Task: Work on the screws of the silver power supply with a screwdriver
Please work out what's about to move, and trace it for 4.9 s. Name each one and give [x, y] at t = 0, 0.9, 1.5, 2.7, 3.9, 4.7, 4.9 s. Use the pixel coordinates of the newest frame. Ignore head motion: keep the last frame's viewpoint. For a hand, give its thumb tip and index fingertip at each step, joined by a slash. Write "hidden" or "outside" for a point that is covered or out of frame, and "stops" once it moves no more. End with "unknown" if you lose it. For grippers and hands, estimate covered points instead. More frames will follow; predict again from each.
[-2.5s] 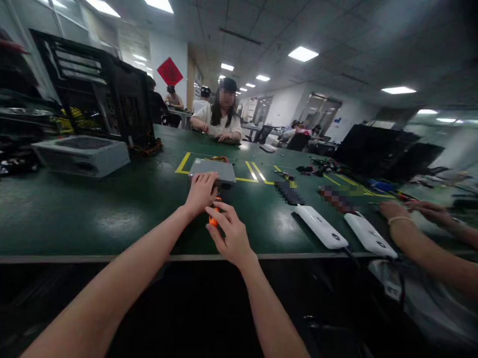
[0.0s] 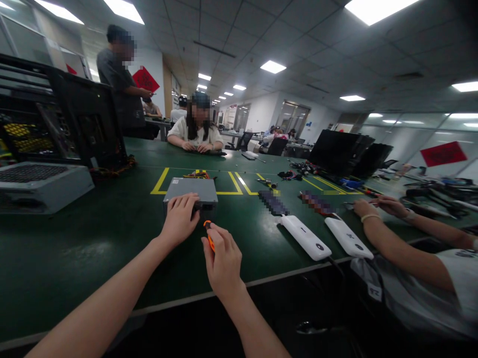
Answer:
orange and black screwdriver: [209, 234] [209, 230] [208, 241] [210, 240] [204, 246] stops
right hand: [207, 241]/[206, 231] [206, 242]/[204, 233] [200, 248]/[208, 238] [206, 244]/[210, 240] [199, 241]/[204, 243] [203, 237]/[196, 239] [200, 245]/[201, 239]

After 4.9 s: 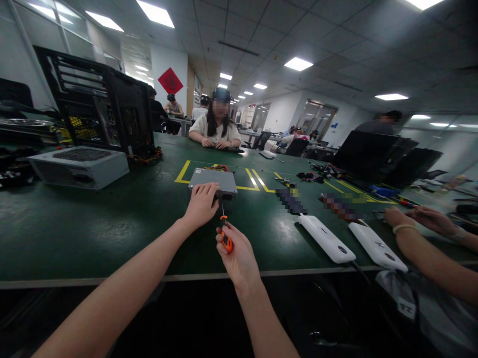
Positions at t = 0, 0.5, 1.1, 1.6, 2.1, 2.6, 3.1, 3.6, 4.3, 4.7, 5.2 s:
orange and black screwdriver: [226, 228] [226, 214] [229, 218] [221, 221] [221, 220] [222, 222] [224, 223] [219, 223] [226, 220] [229, 220] [233, 213]
right hand: [222, 227]/[223, 223] [225, 225]/[222, 218] [229, 229]/[229, 219] [219, 244]/[209, 234] [219, 241]/[210, 231] [217, 244]/[215, 229] [216, 243]/[220, 229] [213, 248]/[211, 232] [218, 235]/[222, 224] [223, 234]/[217, 228] [233, 224]/[228, 219]

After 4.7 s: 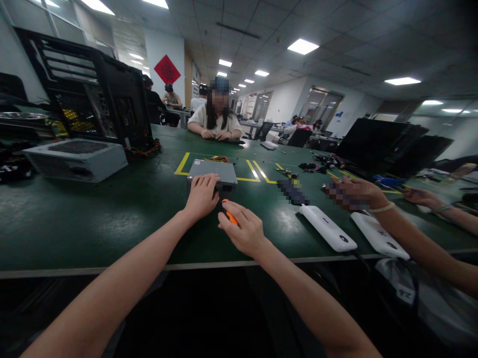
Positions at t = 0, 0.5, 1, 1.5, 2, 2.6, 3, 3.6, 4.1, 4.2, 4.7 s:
orange and black screwdriver: [229, 211] [233, 204] [225, 198] [226, 200] [231, 203] [226, 203] [227, 207] [229, 208] stops
right hand: [223, 224]/[217, 218] [233, 214]/[228, 209] [227, 212]/[222, 202] [226, 213]/[226, 205] [230, 211]/[233, 203] [226, 216]/[223, 206] [227, 215]/[226, 206] [225, 216]/[228, 207] [227, 217]/[229, 208] stops

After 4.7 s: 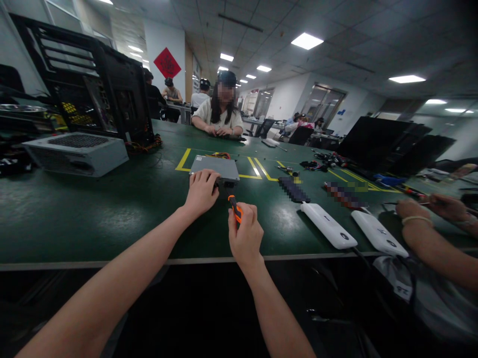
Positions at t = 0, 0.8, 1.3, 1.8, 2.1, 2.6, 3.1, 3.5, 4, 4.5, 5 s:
orange and black screwdriver: [235, 206] [233, 208] [227, 208] [230, 208] [230, 208] [231, 208] [241, 206] [250, 210] stops
left hand: [215, 188]/[220, 178] [214, 187]/[221, 177] [214, 187]/[220, 178] [215, 187]/[220, 177] [216, 186]/[220, 177] [218, 184]/[219, 177] [218, 184]/[219, 177] [224, 197]/[223, 197] [225, 204]/[224, 205] [225, 206]/[228, 204] [229, 207]/[235, 206]
right hand: [233, 213]/[235, 205] [229, 215]/[231, 205] [223, 217]/[224, 210] [226, 216]/[227, 208] [228, 217]/[230, 206] [227, 215]/[231, 206] [241, 215]/[245, 207] [252, 217]/[256, 211] stops

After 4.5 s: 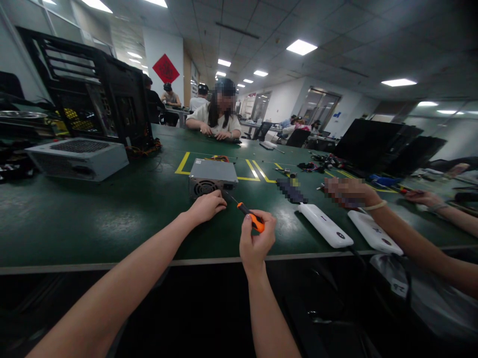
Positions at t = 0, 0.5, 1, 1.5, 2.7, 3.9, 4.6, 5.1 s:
left hand: [225, 207]/[227, 206] [229, 209]/[234, 208] [230, 210]/[232, 211] [223, 194]/[223, 195] [222, 194]/[225, 195] [225, 193]/[225, 191] [226, 193]/[225, 189] [226, 197]/[227, 192]

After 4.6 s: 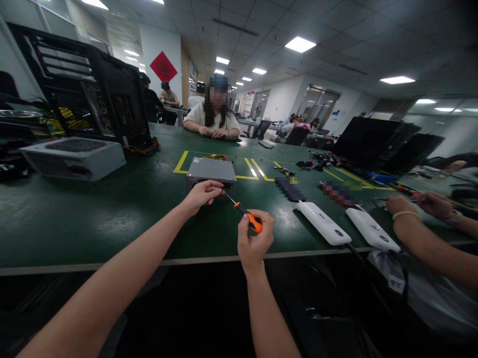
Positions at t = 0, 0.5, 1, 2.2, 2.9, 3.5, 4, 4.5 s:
left hand: [224, 191]/[223, 187] [224, 195]/[225, 191] [224, 192]/[228, 195] [221, 190]/[222, 193] [225, 197]/[226, 196] stops
right hand: [246, 219]/[249, 215] [249, 216]/[252, 213] [244, 219]/[248, 215] [242, 220]/[245, 216] [247, 217]/[249, 212] [247, 216]/[248, 212] [245, 215]/[246, 210] [238, 217]/[238, 208]

